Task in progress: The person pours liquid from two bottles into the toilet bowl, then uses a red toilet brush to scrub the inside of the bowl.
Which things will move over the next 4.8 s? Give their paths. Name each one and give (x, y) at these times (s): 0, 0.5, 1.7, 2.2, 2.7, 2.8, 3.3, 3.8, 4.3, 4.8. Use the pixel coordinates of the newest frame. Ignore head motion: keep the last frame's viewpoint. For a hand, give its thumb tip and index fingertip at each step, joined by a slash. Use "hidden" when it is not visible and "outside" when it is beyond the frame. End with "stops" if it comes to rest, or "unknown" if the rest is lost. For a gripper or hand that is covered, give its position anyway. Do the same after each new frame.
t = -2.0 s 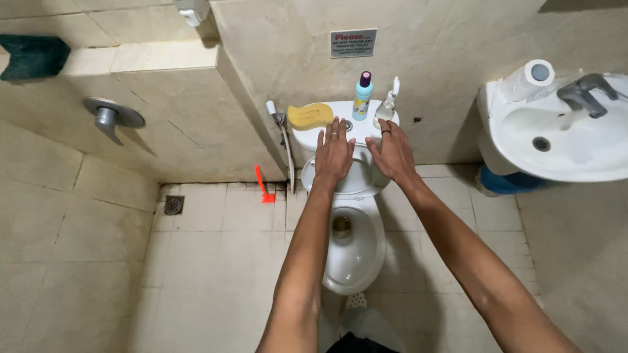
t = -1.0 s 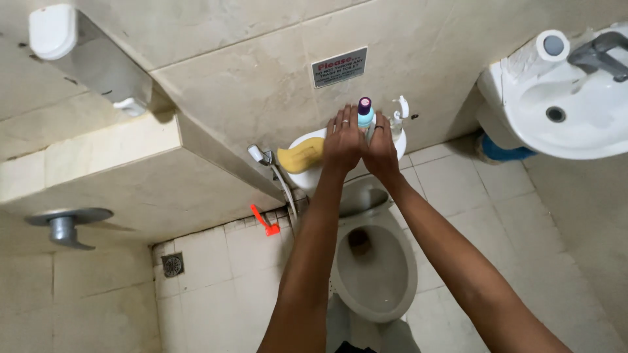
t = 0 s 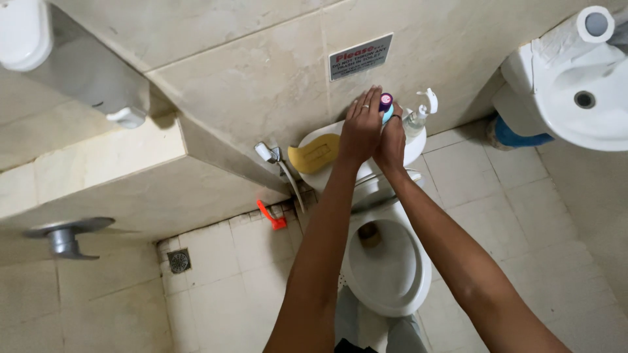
light blue cleaner bottle: (386, 118) (398, 142) (401, 173) stops
purple bottle cap: (386, 102) (399, 128) (415, 172) (414, 172) (412, 179) (411, 178) (409, 179) (409, 173) stops
left hand: (382, 113)/(377, 87) (391, 129)/(394, 103) (417, 163)/(389, 137) (407, 164)/(396, 146) (418, 172)/(382, 149) (414, 172)/(384, 142) (412, 169)/(388, 156) (399, 166)/(393, 146) (392, 166)/(393, 147) (397, 166)/(386, 138)
right hand: (375, 116)/(391, 98) (382, 145)/(396, 117) (396, 178)/(410, 144) (392, 181)/(410, 146) (396, 185)/(409, 152) (396, 186)/(409, 151) (394, 185)/(410, 150) stops

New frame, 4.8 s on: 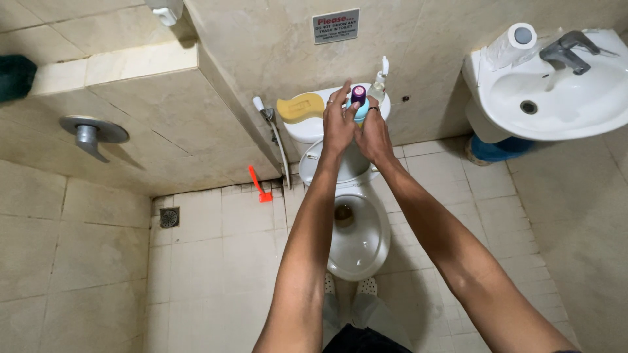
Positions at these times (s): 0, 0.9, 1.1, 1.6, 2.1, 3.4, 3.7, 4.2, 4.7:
light blue cleaner bottle: (360, 112) (361, 113) (359, 114) (357, 114) (358, 117) (367, 133) (367, 142) (368, 157) (385, 189)
purple bottle cap: (358, 94) (359, 94) (359, 95) (353, 95) (353, 98) (355, 110) (359, 115) (340, 136) (343, 178)
left hand: (358, 105)/(350, 81) (359, 105)/(354, 87) (362, 106)/(347, 84) (359, 107)/(346, 84) (361, 106)/(349, 94) (364, 117)/(353, 106) (365, 122)/(354, 107) (346, 142)/(336, 130) (350, 184)/(341, 170)
right hand: (354, 123)/(368, 95) (356, 123)/(368, 94) (354, 124)/(367, 95) (351, 125)/(363, 95) (351, 126)/(362, 99) (355, 142)/(374, 120) (354, 150)/(374, 127) (353, 162)/(371, 137) (368, 190)/(386, 175)

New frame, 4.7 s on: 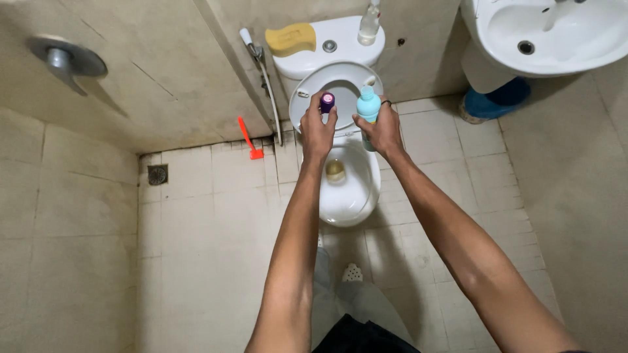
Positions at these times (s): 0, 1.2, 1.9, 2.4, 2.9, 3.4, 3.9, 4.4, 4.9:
light blue cleaner bottle: (369, 116) (348, 182) (344, 196) (344, 200) (350, 198) (351, 191) (350, 190) (356, 187) (357, 176)
purple bottle cap: (327, 102) (313, 170) (315, 189) (316, 196) (321, 194) (320, 190) (320, 190) (324, 184) (326, 177)
left hand: (334, 108)/(325, 93) (316, 175)/(314, 164) (318, 193)/(315, 184) (320, 199)/(316, 189) (325, 197)/(322, 188) (323, 193)/(321, 185) (324, 193)/(321, 186) (328, 188)/(325, 181) (330, 180)/(327, 173)
right hand: (352, 117)/(371, 103) (336, 180)/(352, 173) (334, 192)/(347, 190) (333, 196)/(350, 191) (339, 194)/(355, 190) (341, 192)/(358, 184) (339, 189)/(351, 188) (345, 183)/(356, 183) (345, 173)/(357, 171)

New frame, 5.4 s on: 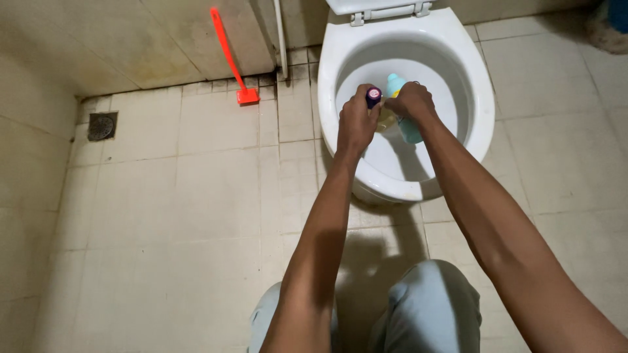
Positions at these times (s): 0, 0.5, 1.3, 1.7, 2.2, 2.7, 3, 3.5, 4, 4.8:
light blue cleaner bottle: (404, 110) (389, 105) (401, 118) (403, 129) (440, 127) (465, 119) (454, 112) (428, 99) (406, 93) (394, 125)
purple bottle cap: (373, 97) (366, 90) (369, 83) (369, 87) (378, 91) (382, 97) (375, 98) (369, 102) (368, 101) (360, 95)
left hand: (381, 103)/(374, 89) (375, 96)/(369, 82) (377, 89)/(369, 75) (378, 94)/(370, 79) (388, 99)/(381, 85) (390, 104)/(383, 91) (384, 105)/(377, 94) (378, 110)/(371, 97) (376, 108)/(368, 93) (370, 100)/(362, 89)
right hand: (383, 106)/(402, 103) (373, 103)/(388, 99) (389, 120)/(399, 114) (414, 138)/(427, 128) (428, 143)/(444, 129) (438, 135)/(455, 132) (430, 123)/(447, 120) (431, 113)/(432, 112) (398, 109)/(410, 96) (371, 135)/(385, 121)

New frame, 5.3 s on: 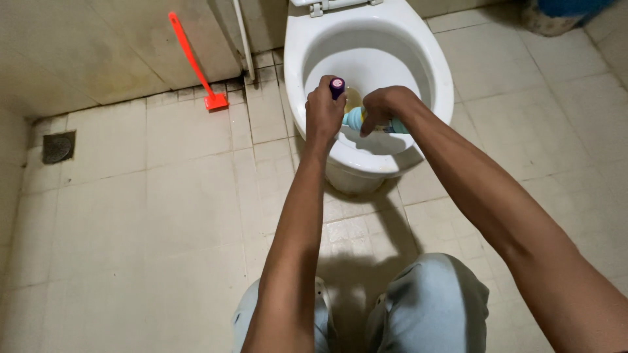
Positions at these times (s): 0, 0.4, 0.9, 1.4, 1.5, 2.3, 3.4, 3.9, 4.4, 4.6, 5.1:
light blue cleaner bottle: (373, 122) (392, 122) (428, 102) (406, 94) (402, 93) (358, 86) (391, 122) (421, 110) (416, 96) (403, 90) (366, 98)
purple bottle cap: (337, 87) (338, 89) (344, 89) (348, 93) (348, 93) (342, 91) (342, 98) (341, 100) (335, 98) (332, 98) (326, 93)
left hand: (345, 93)/(338, 83) (346, 96)/(340, 85) (352, 96)/(346, 85) (357, 100)/(349, 87) (356, 100)/(348, 87) (352, 98)/(343, 84) (352, 105)/(343, 92) (351, 107)/(342, 94) (344, 105)/(336, 93) (340, 105)/(333, 91) (335, 101)/(325, 87)
right hand: (367, 136)/(380, 121) (387, 133)/(400, 118) (402, 121)/(416, 108) (408, 104)/(411, 105) (405, 101)/(407, 102) (351, 103)/(370, 88) (379, 147)/(384, 133) (399, 129)/(409, 115) (407, 105)/(411, 96) (396, 96)/(397, 86) (352, 103)/(355, 91)

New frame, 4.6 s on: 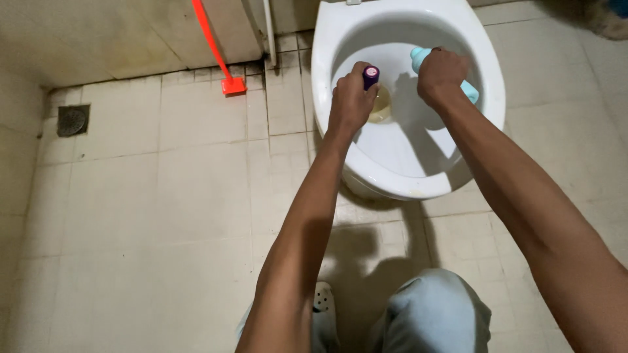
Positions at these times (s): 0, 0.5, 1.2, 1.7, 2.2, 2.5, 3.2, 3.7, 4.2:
light blue cleaner bottle: (444, 75) (404, 81) (421, 103) (469, 98) (473, 83) (462, 58) (429, 67) (418, 76) (417, 79)
purple bottle cap: (370, 76) (364, 70) (373, 72) (385, 79) (395, 79) (397, 68) (401, 46) (413, 23) (417, 28)
left hand: (378, 85)/(372, 69) (374, 79)/(364, 64) (382, 81)/(374, 65) (394, 87)/(387, 72) (405, 89)/(398, 73) (409, 77)/(400, 61) (413, 55)/(401, 37) (429, 31)/(415, 13) (432, 38)/(418, 19)
right hand: (435, 81)/(438, 70) (388, 85)/(393, 72) (404, 127)/(411, 108) (444, 126)/(453, 108) (451, 106)/(467, 82) (437, 70)/(469, 42) (409, 60)/(440, 39) (398, 77)/(422, 53) (397, 82)/(420, 54)

